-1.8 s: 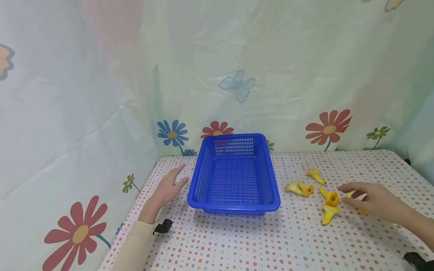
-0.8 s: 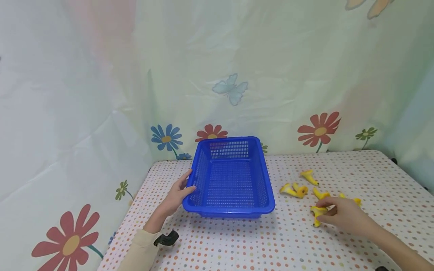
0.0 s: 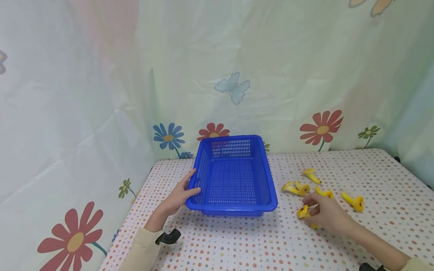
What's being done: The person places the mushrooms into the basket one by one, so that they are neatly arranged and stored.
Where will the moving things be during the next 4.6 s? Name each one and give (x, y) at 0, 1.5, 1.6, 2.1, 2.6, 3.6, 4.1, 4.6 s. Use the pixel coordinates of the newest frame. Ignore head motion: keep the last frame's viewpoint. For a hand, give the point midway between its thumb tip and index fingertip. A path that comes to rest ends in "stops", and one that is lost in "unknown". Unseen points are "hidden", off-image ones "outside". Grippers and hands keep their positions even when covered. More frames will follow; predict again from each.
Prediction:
yellow chanterelle mushroom: (306, 215) (241, 138) (236, 137) (221, 136) (217, 144) (217, 159) stops
right hand: (312, 212) (249, 137) (244, 135) (230, 137) (226, 143) (227, 158) stops

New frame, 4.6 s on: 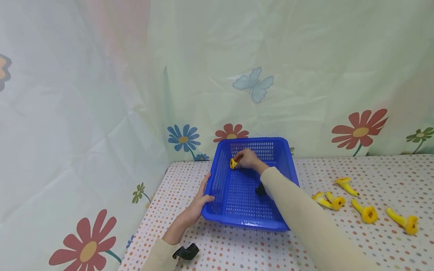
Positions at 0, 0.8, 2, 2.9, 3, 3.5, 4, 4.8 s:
right hand: (245, 164) (246, 164) (236, 146) (304, 146) (315, 150) (349, 163) (356, 177) (354, 180)

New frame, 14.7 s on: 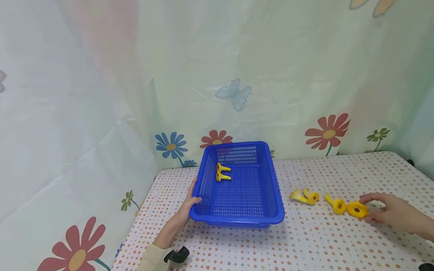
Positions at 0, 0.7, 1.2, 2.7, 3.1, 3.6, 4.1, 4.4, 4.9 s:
yellow chanterelle mushroom: (358, 210) (345, 209) (342, 217) (278, 182) (253, 173) (229, 167) (218, 172) (216, 177) (220, 182)
right hand: (371, 209) (353, 209) (346, 215) (286, 182) (261, 173) (237, 168) (227, 172) (224, 177) (227, 180)

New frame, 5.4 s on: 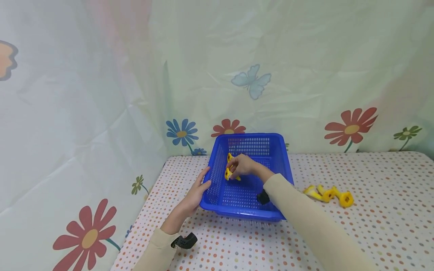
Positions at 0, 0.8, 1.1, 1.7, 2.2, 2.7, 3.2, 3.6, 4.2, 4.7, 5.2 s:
right hand: (238, 173) (239, 176) (239, 176) (240, 177) (241, 178) (242, 171) (256, 148) (288, 147) (333, 172) (352, 192) (353, 201)

